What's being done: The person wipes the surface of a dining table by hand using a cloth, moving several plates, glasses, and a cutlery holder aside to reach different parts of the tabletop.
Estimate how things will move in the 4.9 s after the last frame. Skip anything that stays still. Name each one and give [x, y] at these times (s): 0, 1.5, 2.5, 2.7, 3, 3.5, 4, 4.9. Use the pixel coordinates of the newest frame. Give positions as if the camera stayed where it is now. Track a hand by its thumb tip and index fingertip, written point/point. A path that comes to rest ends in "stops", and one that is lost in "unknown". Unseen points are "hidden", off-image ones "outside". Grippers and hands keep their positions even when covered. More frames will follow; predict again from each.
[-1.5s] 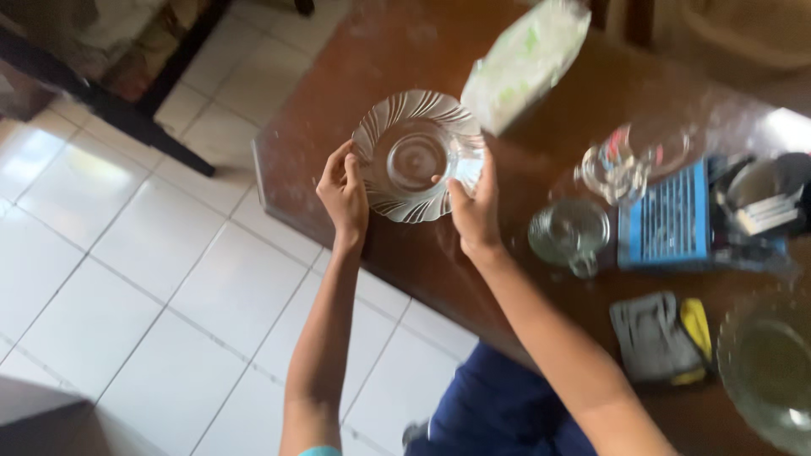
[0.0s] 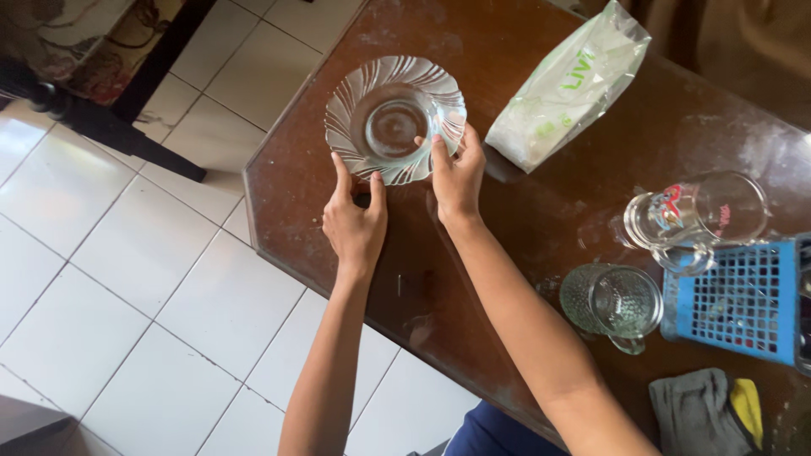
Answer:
swirl-rimmed glass plate: [395, 122] [384, 106] [394, 101] [390, 108] stops
left hand: [379, 177]/[333, 150] [385, 177]/[370, 155] [392, 175]/[381, 152] [390, 172]/[384, 157] [380, 167]/[380, 164] [475, 303]/[476, 295] [593, 406]/[590, 381] [597, 370]/[582, 341]
right hand: [436, 137]/[442, 117] [405, 158]/[455, 109] [402, 162]/[447, 119] [404, 160]/[448, 123] [416, 230]/[440, 198] [544, 411]/[543, 391] [591, 452]/[597, 431] outside

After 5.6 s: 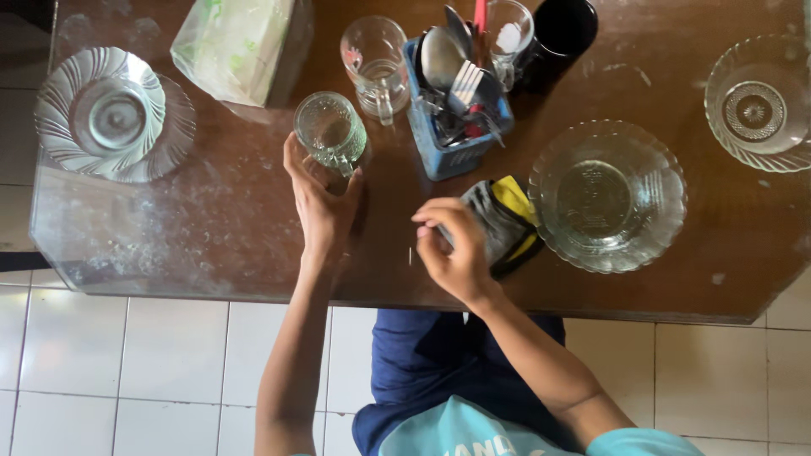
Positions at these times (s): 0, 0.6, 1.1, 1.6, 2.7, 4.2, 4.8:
short textured glass mug: [329, 129] [321, 94] [322, 94] [312, 103] stops
blue cutlery basket with utensils: [456, 111] [456, 111] [472, 109] [475, 102] [464, 113] stops
left hand: [359, 173]/[290, 133] [354, 142]/[281, 103] [346, 138]/[287, 109] [341, 139]/[304, 119] [571, 226]/[569, 180] [565, 211]/[557, 173] [562, 206]/[553, 175]
right hand: [422, 229]/[420, 216] [439, 182]/[494, 163] [449, 153]/[543, 119] [483, 143]/[553, 90] [669, 224]/[712, 201] [673, 209]/[699, 199] [667, 198]/[690, 203]

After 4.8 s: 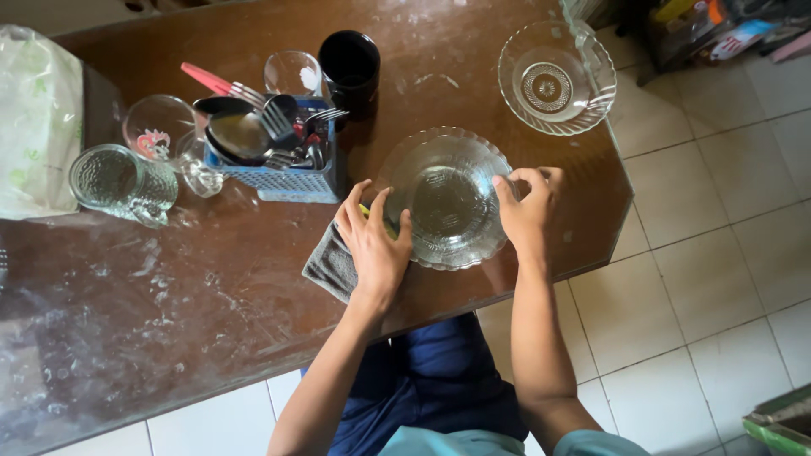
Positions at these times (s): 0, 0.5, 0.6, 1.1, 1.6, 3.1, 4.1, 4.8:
floral embossed glass plate: [446, 199] [457, 189] [459, 191] [373, 247] [225, 318] [233, 310] [235, 304] [222, 300]
left hand: [406, 216]/[388, 191] [403, 219]/[384, 192] [400, 228]/[383, 198] [310, 286]/[283, 254] [151, 339]/[129, 327] [183, 327]/[144, 339] [176, 329]/[125, 330] [326, 289]/[262, 255]
right hand: [494, 182]/[513, 181] [509, 166]/[524, 169] [509, 166]/[525, 170] [432, 219]/[449, 223] [254, 312]/[261, 270] [259, 308]/[256, 264] [256, 317]/[261, 262] [350, 311]/[345, 271]

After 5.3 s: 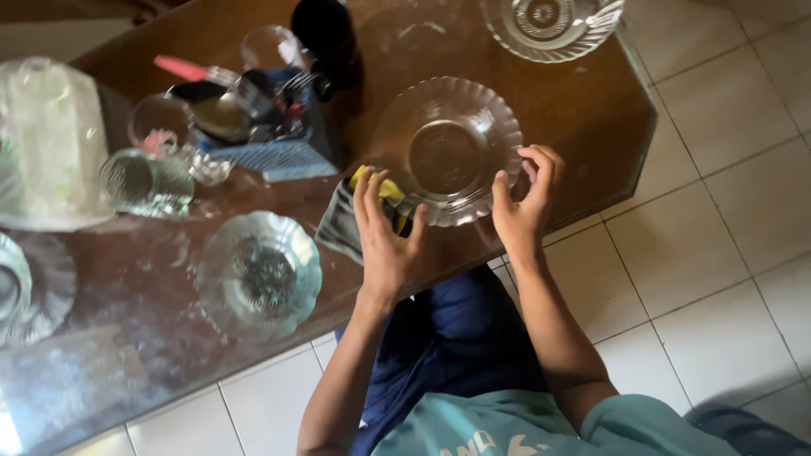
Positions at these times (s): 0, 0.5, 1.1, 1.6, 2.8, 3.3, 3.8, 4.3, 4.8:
large fluted-rim glass plate: [447, 151] [447, 151] [454, 162] [436, 187] [322, 275] [121, 322] outside outside outside
left hand: [421, 208]/[383, 172] [414, 190]/[364, 152] [405, 196]/[371, 160] [377, 211]/[349, 186] [267, 325]/[234, 309] [18, 401]/outside outside outside [58, 25]/[56, 2]
right hand: [504, 176]/[518, 155] [502, 175]/[526, 140] [499, 178]/[526, 147] [501, 187]/[531, 148] [370, 270]/[371, 216] [209, 291]/[197, 241] outside outside outside

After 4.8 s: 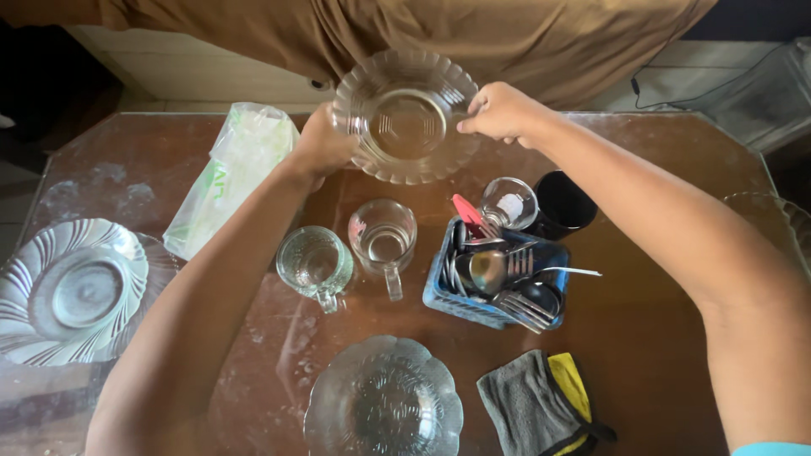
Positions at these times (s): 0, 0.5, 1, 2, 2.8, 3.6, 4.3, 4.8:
blue cutlery basket with utensils: [497, 279] [497, 279] [497, 279] [497, 279] [498, 312] [544, 335] [558, 354] [558, 354]
large fluted-rim glass plate: [407, 117] [417, 143] [420, 140] [422, 158] stops
left hand: [365, 136]/[375, 121] [373, 164]/[380, 149] [378, 161]/[383, 147] [351, 239]/[346, 232] [476, 429]/[434, 349] outside/[496, 372] [329, 388]/[311, 373] [318, 376]/[282, 345]
right hand: [462, 126]/[471, 117] [474, 144]/[479, 142] [475, 144]/[480, 142] [619, 185]/[625, 161] [519, 376]/[627, 334] [578, 391]/[646, 322] [561, 455]/outside outside/[419, 445]

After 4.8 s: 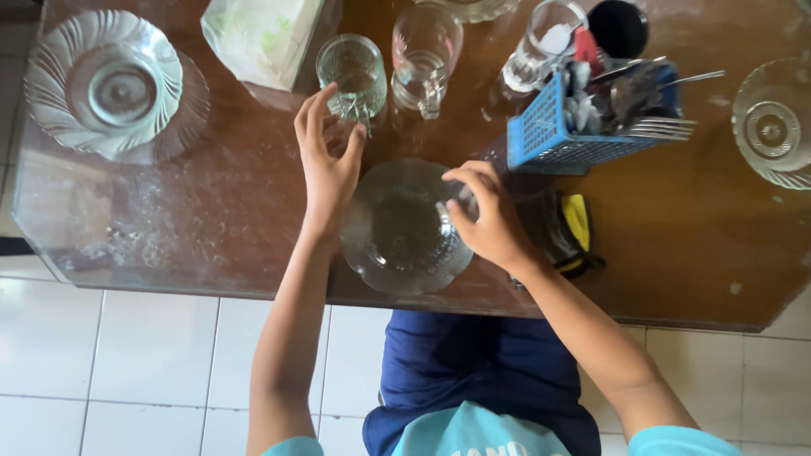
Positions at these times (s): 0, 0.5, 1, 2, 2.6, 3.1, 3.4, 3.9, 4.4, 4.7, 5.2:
short textured glass mug: [351, 76] [351, 76] [355, 89] [295, 201] [297, 215] [302, 221] [310, 210] stops
tall glass mug with red print: [424, 56] [424, 56] [424, 56] [424, 56] [424, 56] [424, 56] [424, 56] [424, 56] [424, 56] [429, 39] [406, 56]
left hand: [362, 129]/[334, 86] [376, 135]/[345, 89] [369, 141]/[331, 97] [272, 231]/[250, 191] [269, 231]/[262, 207] [280, 247]/[273, 207] [271, 236]/[257, 209] [320, 188]/[287, 159] [377, 110]/[344, 44] [363, 83]/[334, 27] [333, 76]/[332, 42]
right hand: [448, 204]/[446, 178] [482, 212]/[478, 196] [446, 221]/[448, 189] [352, 242]/[338, 194] [334, 250]/[323, 184] [345, 254]/[338, 189] [355, 251]/[349, 186] [418, 149]/[441, 95] [422, 99]/[469, 33] [415, 87]/[469, 10] [430, 77]/[436, 8]

